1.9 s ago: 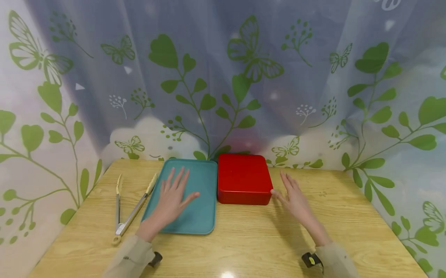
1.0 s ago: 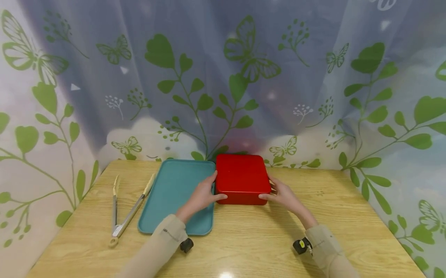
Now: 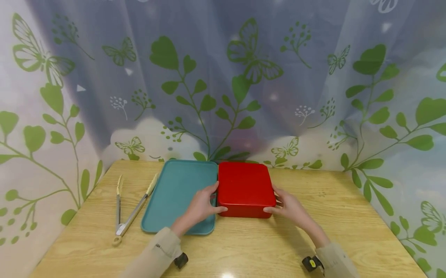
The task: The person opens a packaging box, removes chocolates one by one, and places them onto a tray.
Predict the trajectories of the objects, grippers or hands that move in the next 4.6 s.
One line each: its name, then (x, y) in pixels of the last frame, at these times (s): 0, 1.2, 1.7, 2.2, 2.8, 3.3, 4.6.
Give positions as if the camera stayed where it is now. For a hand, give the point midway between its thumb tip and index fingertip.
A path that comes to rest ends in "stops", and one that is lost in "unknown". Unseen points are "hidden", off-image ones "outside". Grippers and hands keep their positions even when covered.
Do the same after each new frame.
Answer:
red compartment box: (245, 211) (246, 232) stops
red square lid: (245, 183) (247, 200) (247, 200) (247, 201) (247, 199) (248, 195) (246, 186)
left hand: (224, 192) (221, 199) (215, 190) (217, 194) (218, 193) (218, 188) (213, 175)
right hand: (265, 193) (272, 202) (274, 190) (272, 191) (271, 191) (272, 186) (276, 180)

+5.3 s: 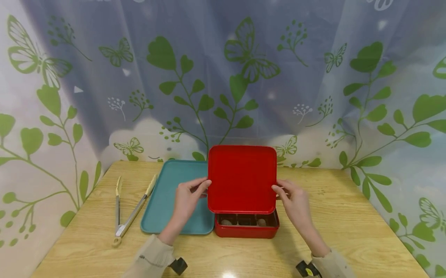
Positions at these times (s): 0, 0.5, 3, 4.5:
red square lid: (242, 179) (241, 191) (314, 213) (317, 213)
right hand: (270, 181) (267, 184) (336, 208) (263, 197)

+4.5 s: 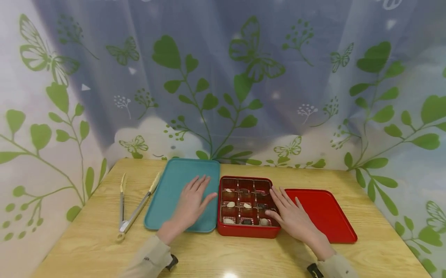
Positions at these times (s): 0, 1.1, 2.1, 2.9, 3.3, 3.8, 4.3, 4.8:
metal tongs with cream tips: (133, 206) (136, 198) (143, 179) (171, 178) (176, 174) (194, 165) (218, 160) (229, 161)
left hand: (214, 183) (142, 193) (151, 174) (184, 172) (195, 171) (212, 167) (225, 164) (230, 168)

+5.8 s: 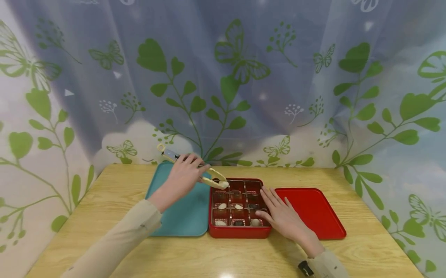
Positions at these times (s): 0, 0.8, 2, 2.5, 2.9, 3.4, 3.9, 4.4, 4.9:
metal tongs with cream tips: (194, 167) (141, 164) (143, 167) (166, 168) (199, 164) (225, 162) (233, 164) (234, 166) (214, 161)
white chocolate: (224, 184) (175, 174) hidden hidden (168, 176) stops
left hand: (208, 172) (161, 165) (165, 166) (187, 169) (214, 167) (233, 165) (236, 170) (236, 174) (225, 167)

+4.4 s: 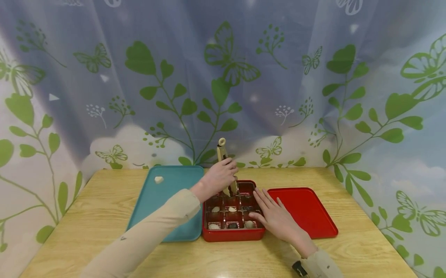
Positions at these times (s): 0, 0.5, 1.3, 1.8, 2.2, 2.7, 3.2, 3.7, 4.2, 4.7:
metal tongs with cream tips: (227, 168) (206, 164) (156, 163) (148, 163) (151, 164) (146, 165) (163, 169) (199, 165) (226, 164) (241, 164)
dark heart-shaped chocolate: (231, 194) (231, 187) (189, 175) (175, 176) (179, 178) stops
left hand: (229, 176) (217, 169) (176, 167) (165, 167) (167, 167) (169, 166) (183, 168) (214, 165) (235, 167) (243, 171)

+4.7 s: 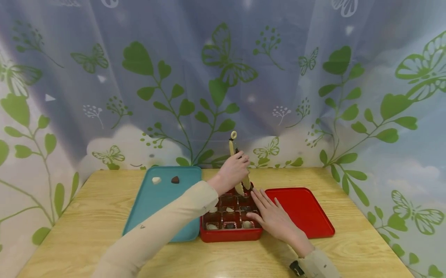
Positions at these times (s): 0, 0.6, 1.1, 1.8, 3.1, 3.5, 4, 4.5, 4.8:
metal tongs with cream tips: (238, 164) (239, 168) (239, 167) (235, 169) hidden (168, 161) (171, 163) (155, 175) (155, 185)
brown square chocolate: (244, 195) (244, 195) (244, 195) (246, 194) hidden (193, 175) stops

